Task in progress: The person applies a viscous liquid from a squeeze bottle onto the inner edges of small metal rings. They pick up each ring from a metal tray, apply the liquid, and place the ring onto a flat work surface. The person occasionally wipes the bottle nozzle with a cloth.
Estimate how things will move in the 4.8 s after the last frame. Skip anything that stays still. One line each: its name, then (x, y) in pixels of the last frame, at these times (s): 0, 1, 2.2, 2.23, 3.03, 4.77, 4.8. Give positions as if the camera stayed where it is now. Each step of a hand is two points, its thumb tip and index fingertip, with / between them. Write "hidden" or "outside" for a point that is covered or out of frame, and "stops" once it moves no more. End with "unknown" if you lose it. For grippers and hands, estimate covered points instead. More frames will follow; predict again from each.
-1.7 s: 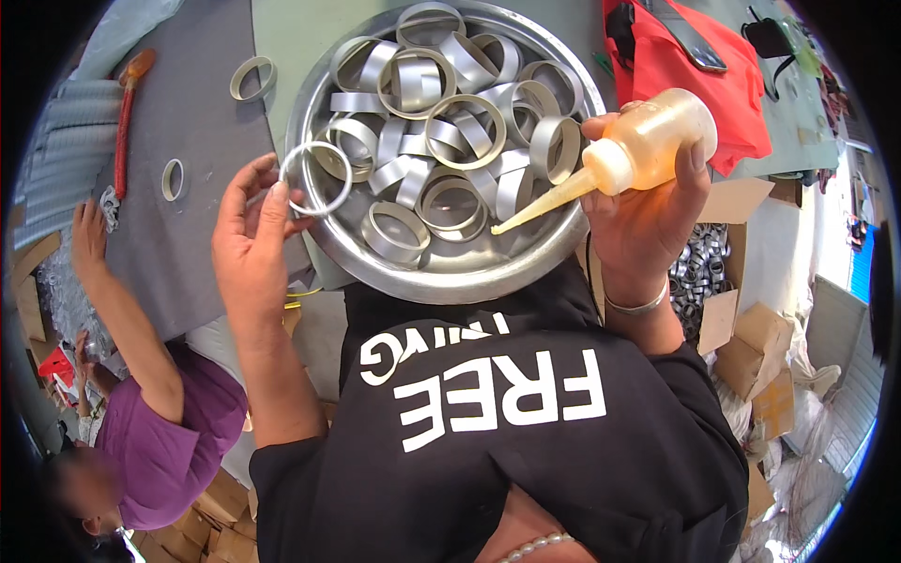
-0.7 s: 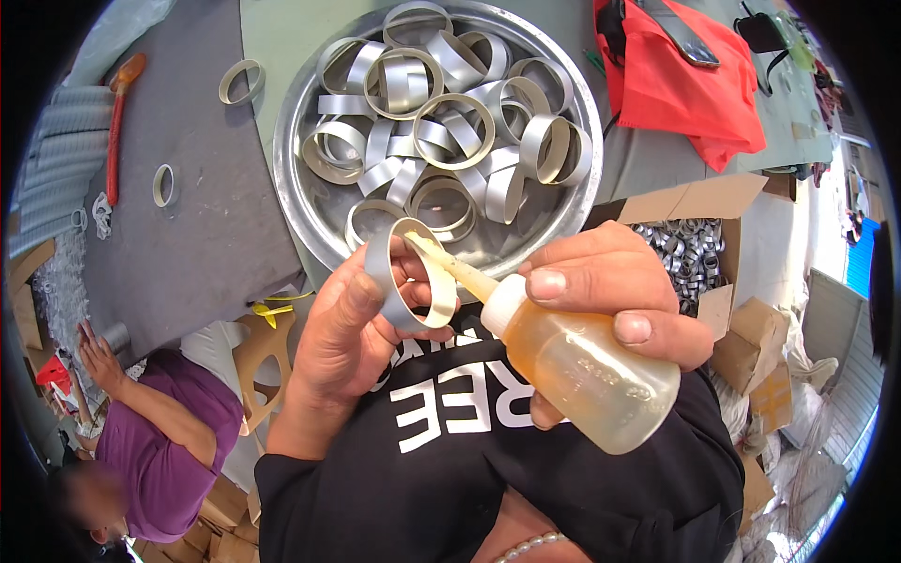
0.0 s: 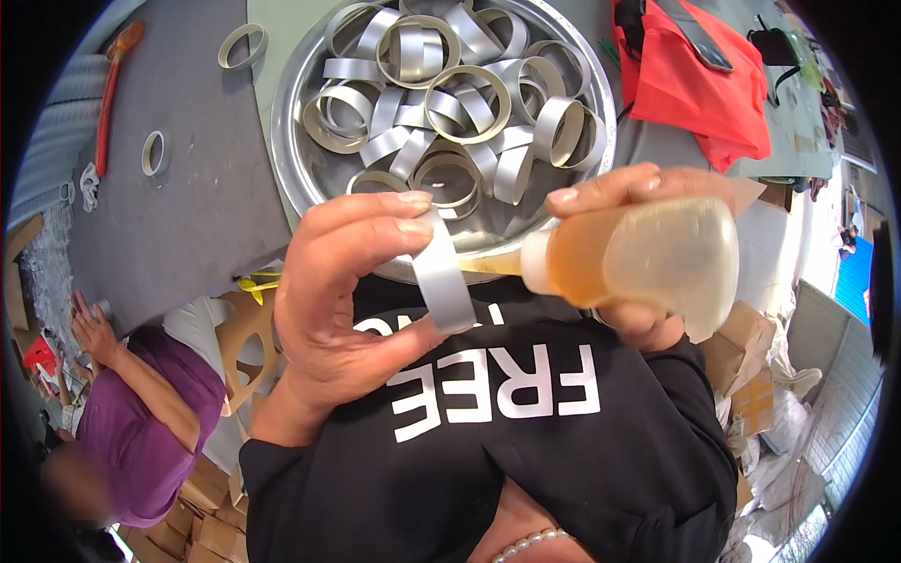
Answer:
squeeze bottle of amber liquid: (626, 256) (657, 125) (678, 238) (674, 260) (606, 328) (607, 327) (597, 331)
silver ring: (441, 273) (163, 222) stops
silver ring: (338, 120) (339, 120) (374, 228) (383, 233) (421, 257) (172, 133) (172, 133)
left hand: (453, 313)/(419, 232) (347, 164)/(351, 89) (358, 249)/(368, 177) (349, 257)/(377, 186) (444, 322)/(397, 185) (333, 225)/(410, 211) (341, 223)/(416, 212)
right hand: (609, 349)/(649, 168) (717, 128)/(640, 92) (697, 307)/(695, 140) (675, 345)/(711, 160) (561, 376)/(666, 242) (572, 397)/(693, 247) (559, 398)/(681, 261)

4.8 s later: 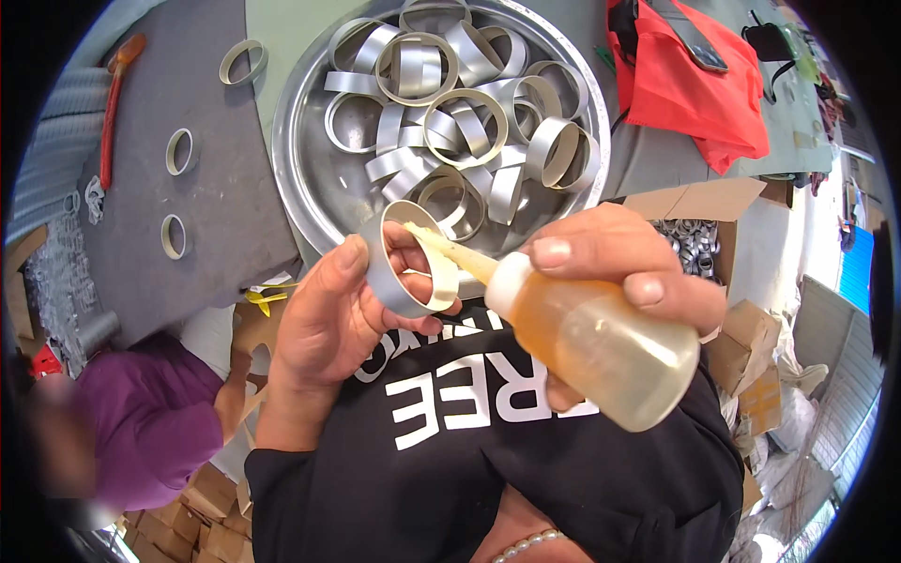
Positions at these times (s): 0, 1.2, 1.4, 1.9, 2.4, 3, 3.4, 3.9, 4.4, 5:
squeeze bottle of amber liquid: (594, 341) (580, 148) (623, 130) (646, 136) (684, 225) (599, 323) (629, 214) (618, 130) (660, 143) (600, 322)
silver ring: (410, 259) (460, 293) (247, 191) (186, 181) stops
silver ring: hidden hidden hidden (365, 123) (391, 215) (426, 247) (458, 262) (280, 191) (252, 136) (252, 136)
silver ring: hidden hidden hidden hidden (363, 127) (363, 127) (363, 127) (363, 127) (357, 135) (442, 243)
left hand: (345, 238)/(419, 225) (436, 300)/(460, 275) (291, 232)/(241, 163) (358, 150)/(359, 85) (381, 242)/(390, 163) (429, 302)/(416, 190) (444, 285)/(456, 236) (306, 239)/(276, 162) (353, 163)/(349, 106) (369, 213)/(453, 225)
right hand: (559, 406)/(675, 272) (621, 120)/(542, 129) (669, 115)/(596, 109) (701, 129)/(621, 112) (703, 298)/(698, 139) (559, 377)/(648, 251) (630, 257)/(617, 131) (667, 110)/(591, 108) (715, 139)/(627, 96) (541, 384)/(655, 273)

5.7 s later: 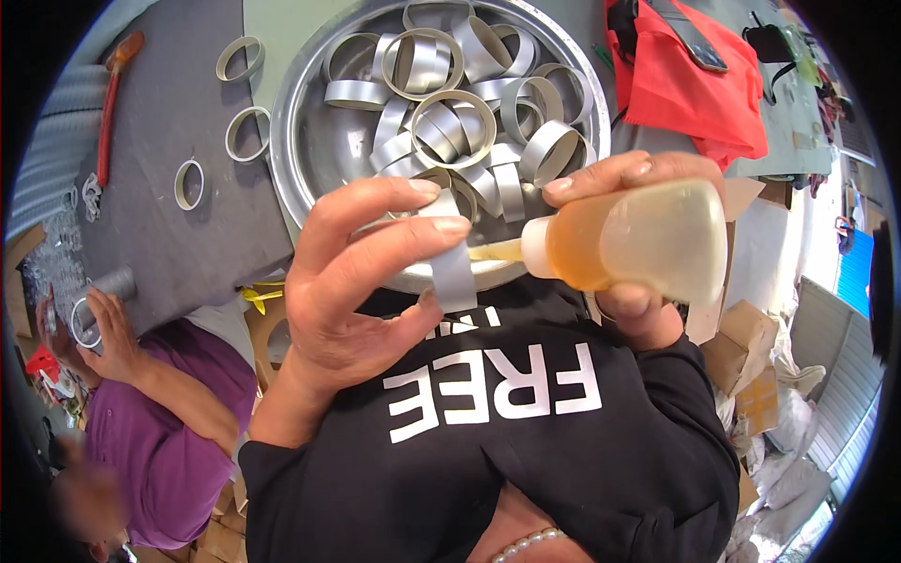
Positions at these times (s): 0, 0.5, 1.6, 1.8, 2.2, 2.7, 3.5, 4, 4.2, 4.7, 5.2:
squeeze bottle of amber liquid: (626, 241) (632, 130) (672, 138) (684, 138) (698, 189) (714, 217) (612, 315) (645, 182) (650, 120) (676, 136) (682, 147)
silver ring: (449, 253) (300, 239) (206, 195) stops
silver ring: hidden hidden (424, 120) (432, 127) (420, 159) (423, 145) (447, 229) (475, 250) (317, 233) (152, 167) (152, 167)
silver ring: (453, 129) (453, 129) (453, 129) (453, 129) (453, 129) (453, 129) (453, 129) (453, 129) (453, 129) (453, 129) (340, 215)
left hand: (435, 281)/(455, 227) (332, 266)/(285, 194) (393, 98)/(381, 71) (429, 170)/(413, 75) (432, 212)/(398, 117) (448, 204)/(417, 105) (464, 297)/(428, 166) (456, 265)/(490, 234) (368, 255)/(295, 184) (355, 176)/(319, 96) (386, 246)/(336, 174)
right hand: (597, 295)/(645, 156) (683, 122)/(611, 104) (728, 142)/(647, 91) (735, 149)/(664, 92) (750, 240)/(692, 111) (743, 274)/(717, 135) (551, 370)/(663, 256) (678, 199)/(600, 120) (703, 121)/(617, 88) (728, 143)/(654, 93) (733, 157)/(661, 101)

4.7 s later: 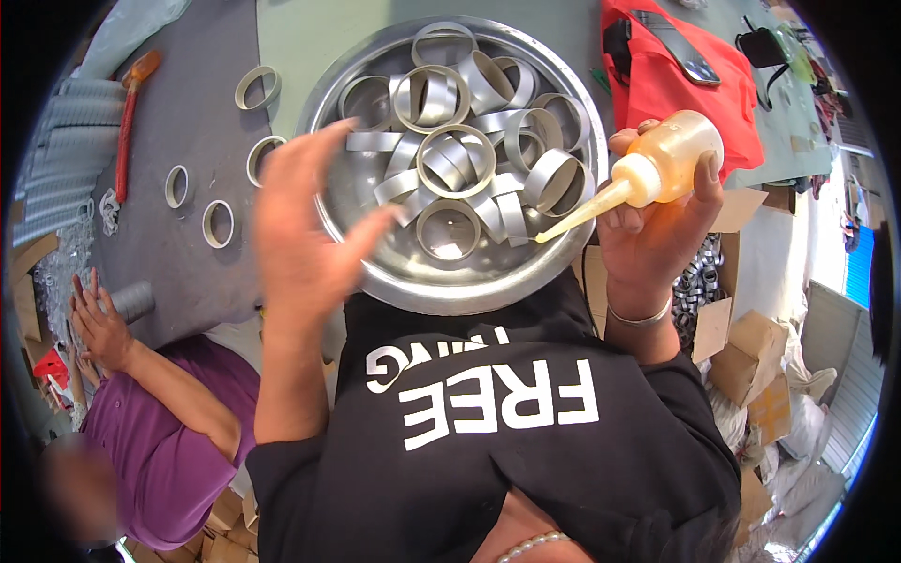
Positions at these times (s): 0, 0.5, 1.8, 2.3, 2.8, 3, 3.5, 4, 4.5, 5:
squeeze bottle of amber liquid: (667, 159) (673, 169) (622, 348) (600, 342) (622, 227) (613, 162) (669, 159) (648, 148) (668, 159) (684, 169)
silver ring: (456, 160) (360, 241) (429, 275) (448, 281) (484, 305) (433, 315) (223, 187) stops
silver ring: hidden hidden hidden hidden hidden hidden hidden (427, 163) (412, 134) (434, 137)
left hand: (373, 204)/(340, 129) (403, 269)/(357, 202) (383, 269)/(440, 244) (463, 338)/(435, 222) (456, 315)/(485, 298) (420, 323)/(394, 270) (402, 256)/(398, 218) (408, 141)/(413, 131) (434, 181)/(443, 107) (424, 188)/(442, 141)
right hand: (718, 161)/(646, 119) (722, 174)/(652, 126) (589, 413)/(680, 282) (554, 377)/(627, 286) (635, 257)/(595, 166) (662, 149)/(580, 135) (720, 159)/(641, 117) (685, 149)/(628, 121) (701, 162)/(647, 127) (714, 173)/(668, 137)

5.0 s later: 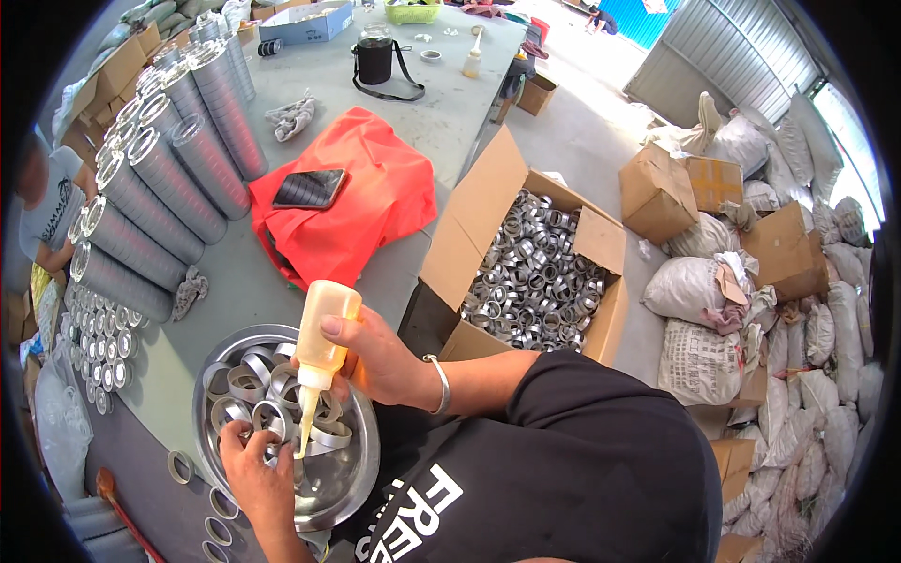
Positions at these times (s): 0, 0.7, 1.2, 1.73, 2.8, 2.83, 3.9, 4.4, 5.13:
squeeze bottle of amber liquid: (325, 332) (343, 313) (363, 468) (349, 473) (317, 336) (321, 332) (346, 332) (365, 499) (322, 419)
silver ring: (272, 422) (294, 430) (338, 469) (333, 481) (242, 431) (248, 429) (182, 453) stops
silver ring: hidden hidden hidden hidden hidden hidden (271, 551) (328, 505) (327, 511)
left hand: (288, 459)/(265, 433) (297, 460)/(263, 415) (277, 495)/(317, 461) (362, 503)/(276, 473) (253, 457)/(201, 434) (258, 445)/(205, 414) (281, 559)/(252, 543) (299, 514)/(341, 481) (355, 511)/(323, 508)
right hand: (328, 317)/(308, 322) (352, 290)/(324, 305) (393, 501)/(332, 437) (376, 495)/(311, 440) (331, 312)/(306, 324) (324, 311)/(305, 325) (363, 326)/(324, 312) (403, 527)/(332, 477) (326, 439)/(296, 387)

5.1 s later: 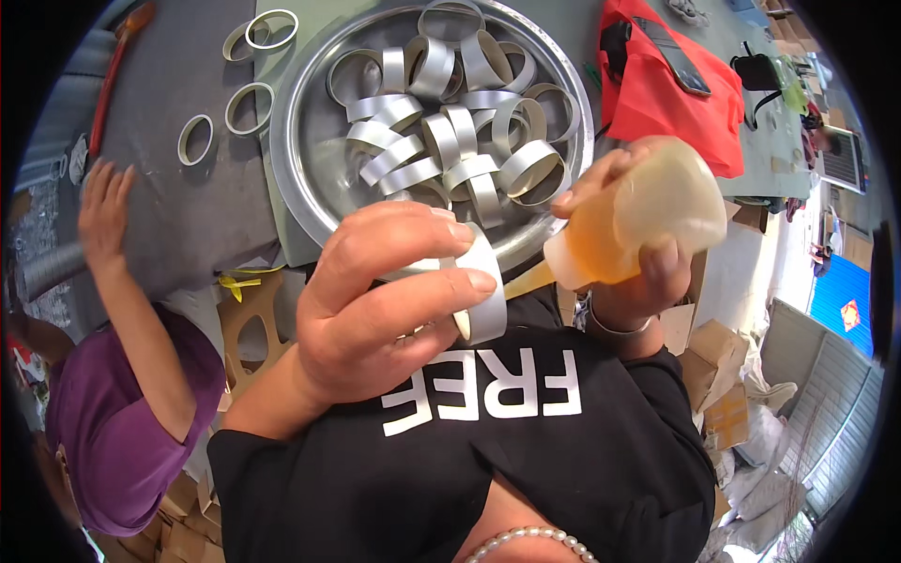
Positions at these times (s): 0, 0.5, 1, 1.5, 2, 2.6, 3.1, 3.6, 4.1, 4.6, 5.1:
squeeze bottle of amber liquid: (638, 214) (665, 142) (636, 160) (651, 151) (660, 156) (706, 254) (609, 314) (649, 197) (661, 140) (671, 161) (652, 152)
silver ring: (476, 284) (190, 195) (181, 191) (181, 191) (181, 191) (181, 191) (181, 191) hidden hidden hidden hidden
silver ring: hidden hidden hidden (369, 100) (363, 116) (439, 189) (468, 219) (496, 245) (180, 192) (144, 189) (144, 189)
silver ring: hidden hidden hidden hidden hidden hidden hidden hidden (459, 187) (466, 183) (359, 163)
left hand: (445, 300)/(478, 277) (218, 217)/(184, 191) (368, 170)/(389, 141) (370, 117)/(353, 68) (327, 152)/(354, 84) (357, 190)/(421, 159) (427, 246)/(443, 179) (449, 279)/(494, 223) (207, 206)/(162, 179) (459, 225)/(469, 200) (375, 190)/(350, 106)
right hand: (660, 247)/(621, 146) (708, 154)/(641, 110) (683, 169)/(629, 133) (684, 151)/(627, 121) (691, 160)/(637, 128) (718, 315)/(720, 190) (547, 354)/(658, 265) (666, 220)/(629, 138) (700, 145)/(636, 107) (716, 169)/(655, 125) (697, 156)/(632, 116)

